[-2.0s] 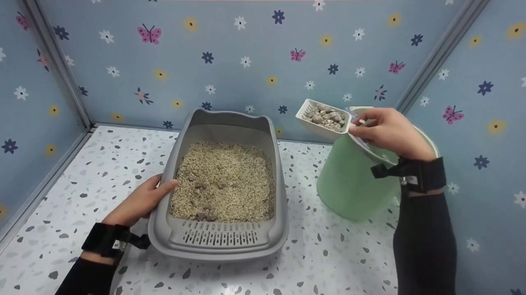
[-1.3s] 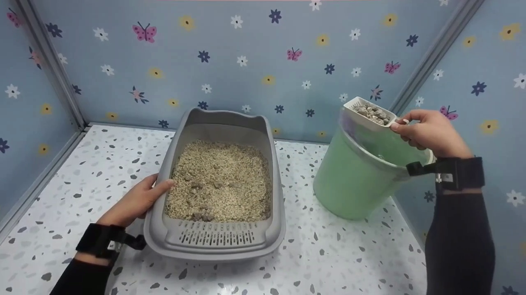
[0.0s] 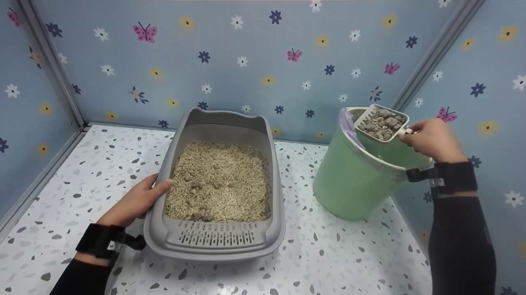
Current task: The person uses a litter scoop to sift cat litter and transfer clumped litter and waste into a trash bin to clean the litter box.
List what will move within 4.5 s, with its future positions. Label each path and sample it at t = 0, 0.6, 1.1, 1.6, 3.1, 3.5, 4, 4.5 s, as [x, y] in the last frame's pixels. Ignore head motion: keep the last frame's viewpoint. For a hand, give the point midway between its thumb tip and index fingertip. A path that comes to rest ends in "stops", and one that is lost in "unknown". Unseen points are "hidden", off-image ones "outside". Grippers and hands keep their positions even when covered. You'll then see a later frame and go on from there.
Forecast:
white slotted litter scoop: [382, 124] [387, 122] [388, 118] [389, 104] [255, 156] [256, 174] [248, 183] [240, 183]
right hand: [395, 133] [409, 132] [413, 130] [411, 120] [276, 151] [264, 156] [251, 159] [247, 160]

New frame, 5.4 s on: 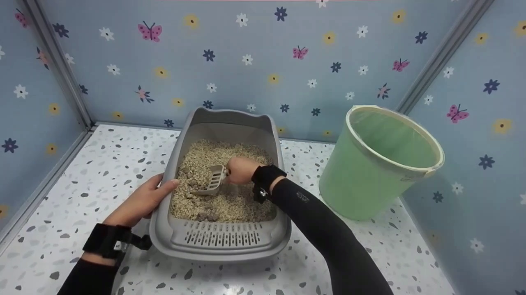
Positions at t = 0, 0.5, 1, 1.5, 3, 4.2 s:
white slotted litter scoop: [210, 180] [202, 178] [199, 173] [197, 168] [227, 150] [241, 170]
right hand: [224, 175] [218, 173] [216, 172] [215, 169] [250, 157] [258, 174]

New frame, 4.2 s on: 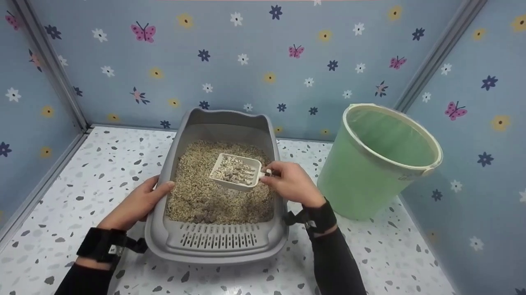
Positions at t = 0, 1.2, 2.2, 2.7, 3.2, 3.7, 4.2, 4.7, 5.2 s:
white slotted litter scoop: [237, 171] [248, 179] [245, 180] [244, 186] [232, 186] [244, 185] [240, 186] [238, 186] [237, 183]
right hand: [255, 175] [262, 179] [263, 180] [262, 183] [255, 183] [262, 183] [258, 183] stops

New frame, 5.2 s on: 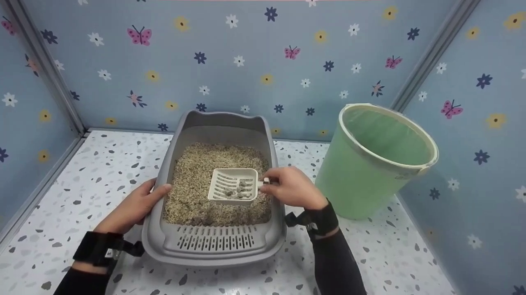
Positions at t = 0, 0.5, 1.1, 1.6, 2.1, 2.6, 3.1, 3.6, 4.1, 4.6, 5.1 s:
white slotted litter scoop: [234, 184] [241, 176] [267, 143] [300, 121] [339, 109] [367, 114] [373, 124] [369, 125] [366, 128] [378, 110] [308, 119]
right hand: [255, 184] [262, 174] [288, 148] [319, 131] [352, 124] [376, 127] [390, 139] [390, 143] [390, 140] [398, 129] [332, 131]

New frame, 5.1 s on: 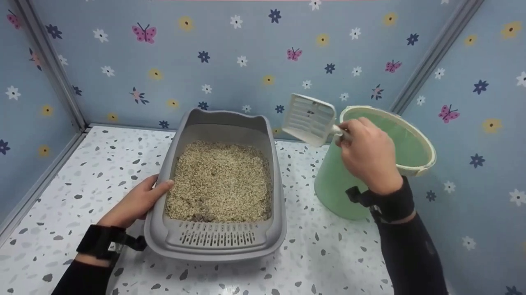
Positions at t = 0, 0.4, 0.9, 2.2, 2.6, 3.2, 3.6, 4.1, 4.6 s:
white slotted litter scoop: [310, 120] [256, 167] [258, 197] hidden [263, 204] [263, 205] [263, 206] [241, 204] [208, 209]
right hand: [333, 131] [281, 164] [275, 176] [248, 180] [253, 176] [247, 183] [258, 184] [251, 187] [220, 210]

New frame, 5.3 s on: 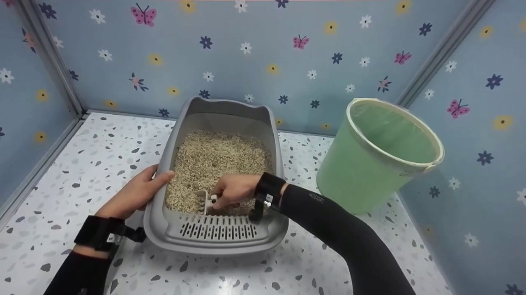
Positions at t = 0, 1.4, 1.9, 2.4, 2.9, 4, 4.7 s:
white slotted litter scoop: [199, 202] [196, 175] [215, 167] [221, 187] [210, 183] [204, 162] [194, 151]
right hand: [211, 206] [221, 181] [237, 170] [244, 179] [229, 177] [223, 157] [211, 155]

